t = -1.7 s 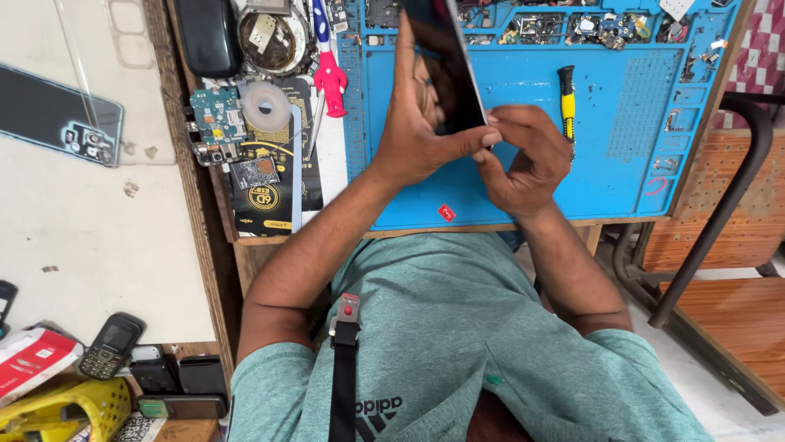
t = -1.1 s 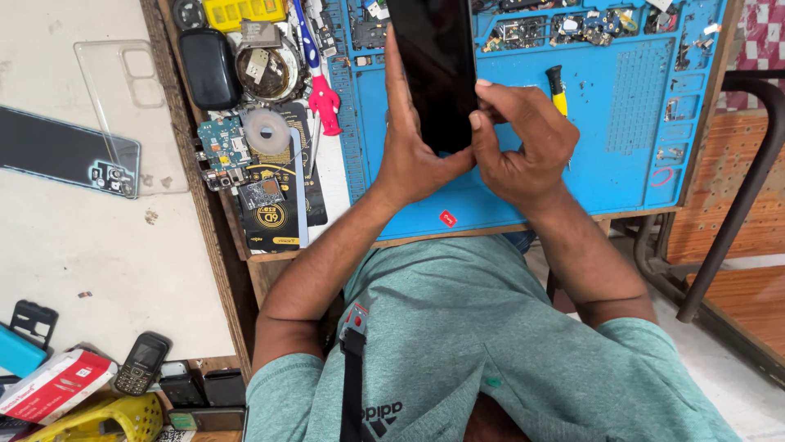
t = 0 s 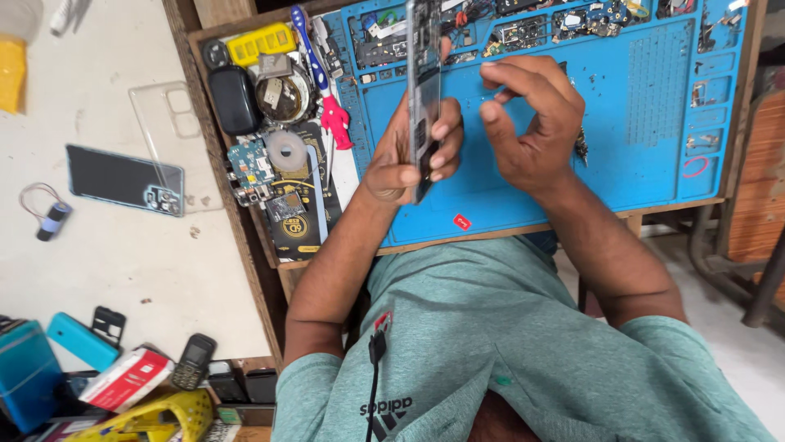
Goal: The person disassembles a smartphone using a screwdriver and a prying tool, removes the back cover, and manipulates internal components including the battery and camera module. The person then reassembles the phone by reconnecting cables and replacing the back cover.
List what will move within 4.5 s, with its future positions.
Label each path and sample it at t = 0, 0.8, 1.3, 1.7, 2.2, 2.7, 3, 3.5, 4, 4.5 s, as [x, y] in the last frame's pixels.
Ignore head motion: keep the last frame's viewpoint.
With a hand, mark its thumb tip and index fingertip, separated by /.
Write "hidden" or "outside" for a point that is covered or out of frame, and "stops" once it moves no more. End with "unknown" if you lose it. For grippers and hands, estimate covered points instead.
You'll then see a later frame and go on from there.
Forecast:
smartphone with back cover removed: [424, 96] [427, 116] [432, 121] [436, 122] [440, 126] [438, 121] [438, 122] [429, 112] [433, 121] [441, 125]
left hand: [418, 174]/[436, 50] [378, 182]/[457, 117] [393, 188]/[466, 98] [392, 190]/[469, 121] [395, 190]/[476, 118] [389, 181]/[468, 123] [388, 179]/[468, 117] [379, 177]/[454, 113] [389, 184]/[448, 128] [400, 186]/[455, 119]
right hand: [478, 102]/[487, 67] [456, 102]/[477, 77] [451, 109]/[467, 95] [460, 111]/[473, 92] [463, 101]/[484, 42] [465, 95]/[484, 40] [460, 96]/[482, 42] [447, 115]/[472, 92] [433, 125]/[451, 103] [450, 115]/[464, 105]

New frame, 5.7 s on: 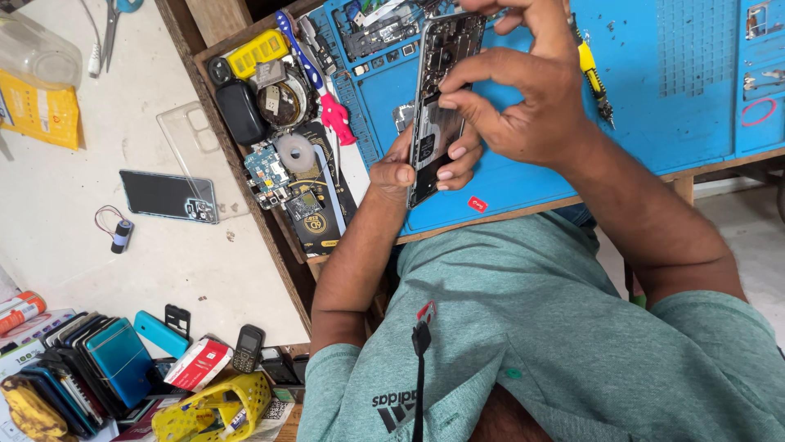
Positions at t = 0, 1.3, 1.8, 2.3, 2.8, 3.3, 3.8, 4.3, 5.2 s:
smartphone with back cover removed: [442, 106] [452, 107] [455, 111] [446, 154] [425, 93] [434, 94] [434, 98] [438, 95] [448, 95]
left hand: [406, 176]/[462, 104] [415, 174]/[487, 95] [420, 184]/[492, 94] [413, 204]/[484, 116] [382, 160]/[466, 70] [387, 161]/[463, 98] [389, 164]/[484, 62] [392, 159]/[489, 59] [397, 157]/[497, 66]
right hand: [446, 103]/[460, 84] [451, 85]/[466, 20] [451, 98]/[467, 28] [446, 127]/[442, 69] [468, 56]/outside [464, 51]/outside [462, 69]/outside [459, 67]/outside [457, 69]/[480, 2]

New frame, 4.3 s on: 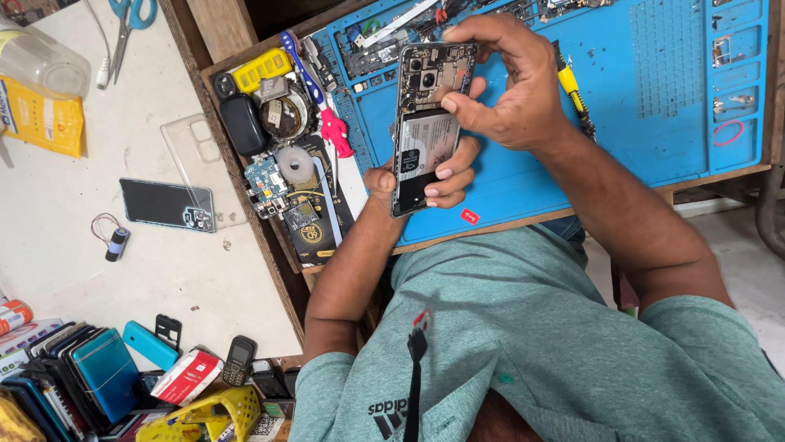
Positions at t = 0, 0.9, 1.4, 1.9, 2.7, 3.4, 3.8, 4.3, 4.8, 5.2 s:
smartphone with back cover removed: [430, 125] [440, 126] [442, 128] [422, 124] [430, 128] [439, 97] [453, 90] stops
left hand: [388, 183]/[477, 95] [393, 181]/[484, 100] [395, 183]/[484, 128] [370, 171]/[476, 99] [375, 170]/[460, 129] [456, 162]/[430, 57] [493, 149]/[415, 54] [499, 147]/[414, 59] stops
right hand: [450, 101]/[456, 36] [448, 102]/[468, 46] [438, 104]/[464, 41] [474, 74]/[467, 35] [463, 85]/[474, 47] [471, 105]/[491, 3] [478, 103]/[463, 9] stops

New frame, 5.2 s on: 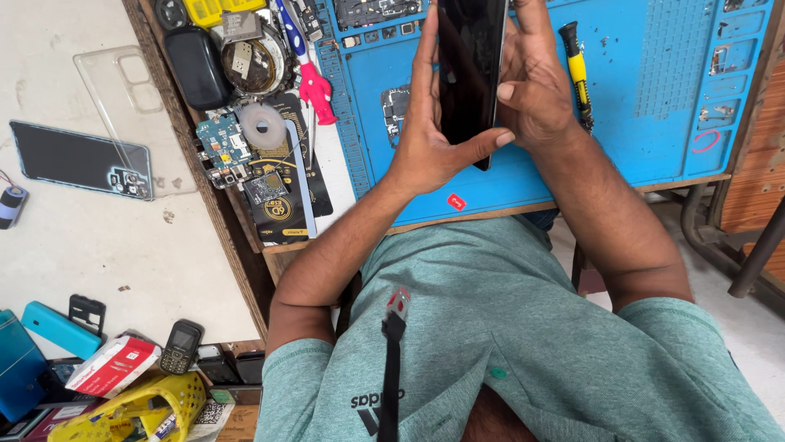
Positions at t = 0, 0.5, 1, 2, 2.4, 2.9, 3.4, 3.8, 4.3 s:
smartphone with back cover removed: [470, 68] [469, 68] [471, 66] [470, 64] [470, 62] [473, 57] [418, 21] [474, 9] [482, 4]
right hand: [501, 90]/outside [500, 89]/outside [501, 89]/outside [498, 86]/outside [503, 89]/outside [515, 92]/outside [466, 103]/[461, 63] [499, 73]/[491, 38] [505, 53]/[502, 26]

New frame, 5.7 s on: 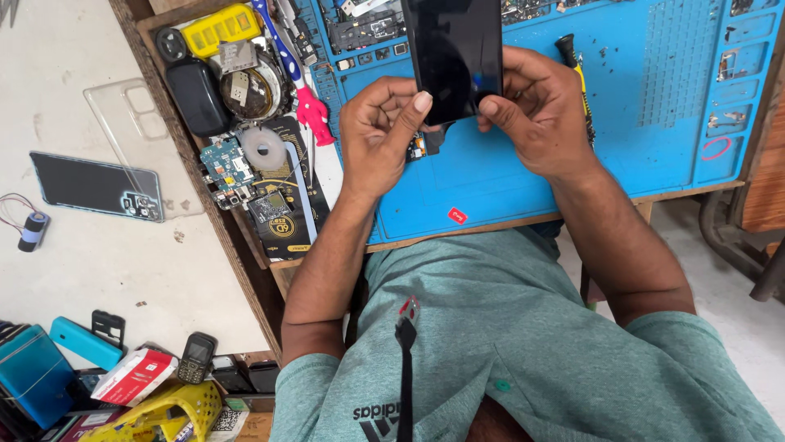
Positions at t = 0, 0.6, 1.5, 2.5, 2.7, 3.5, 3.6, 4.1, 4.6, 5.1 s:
smartphone with back cover removed: [454, 44] [453, 54] [454, 53] [460, 89] [458, 91] [447, 92] [430, 95] [408, 105] [428, 99] [405, 70]
left hand: [425, 97]/[429, 93] [418, 94]/[429, 100] [436, 104]/[435, 91] [448, 104]/[440, 94] [445, 103]/[439, 95] [417, 88]/[421, 107] [411, 86]/[412, 91] [340, 65]/[325, 68] [333, 59]/[348, 80] [316, 62]/[329, 56]
right hand: [482, 101]/[477, 58] [489, 100]/[473, 60] [486, 100]/[478, 53] [480, 95]/[484, 85] [489, 93]/[482, 86] [488, 101]/[473, 83] [483, 110]/[469, 89] [468, 121]/[450, 98] [498, 93]/[472, 89] [501, 85]/[478, 64]

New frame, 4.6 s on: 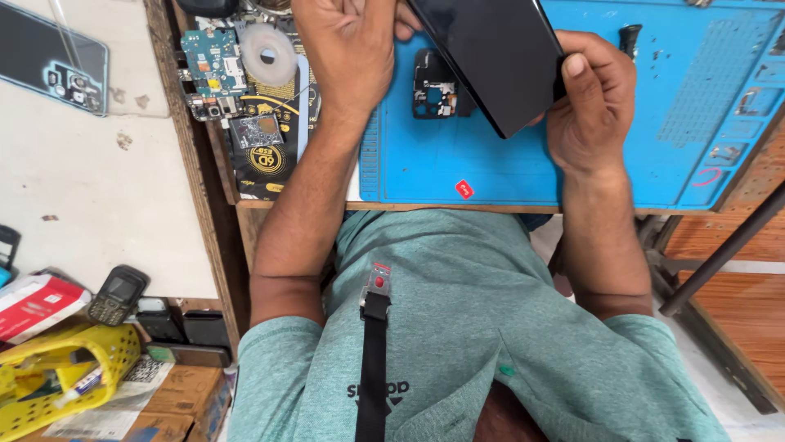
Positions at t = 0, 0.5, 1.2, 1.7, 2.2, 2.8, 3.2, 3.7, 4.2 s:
smartphone with back cover removed: [491, 52] [485, 7] [494, 8] [481, 5] [472, 1] [450, 36] [434, 39] outside outside
left hand: outside/[400, 3] outside outside [457, 20]/outside [472, 47]/outside [485, 74]/outside [482, 83]/outside [487, 30]/outside [459, 3]/outside
right hand: [575, 64]/[537, 54] [584, 54]/[553, 27] [547, 86]/[571, 51] [521, 101]/[565, 51] [546, 78]/[582, 4] [538, 66]/[540, 10] [534, 38]/outside [583, 6]/outside [595, 48]/outside

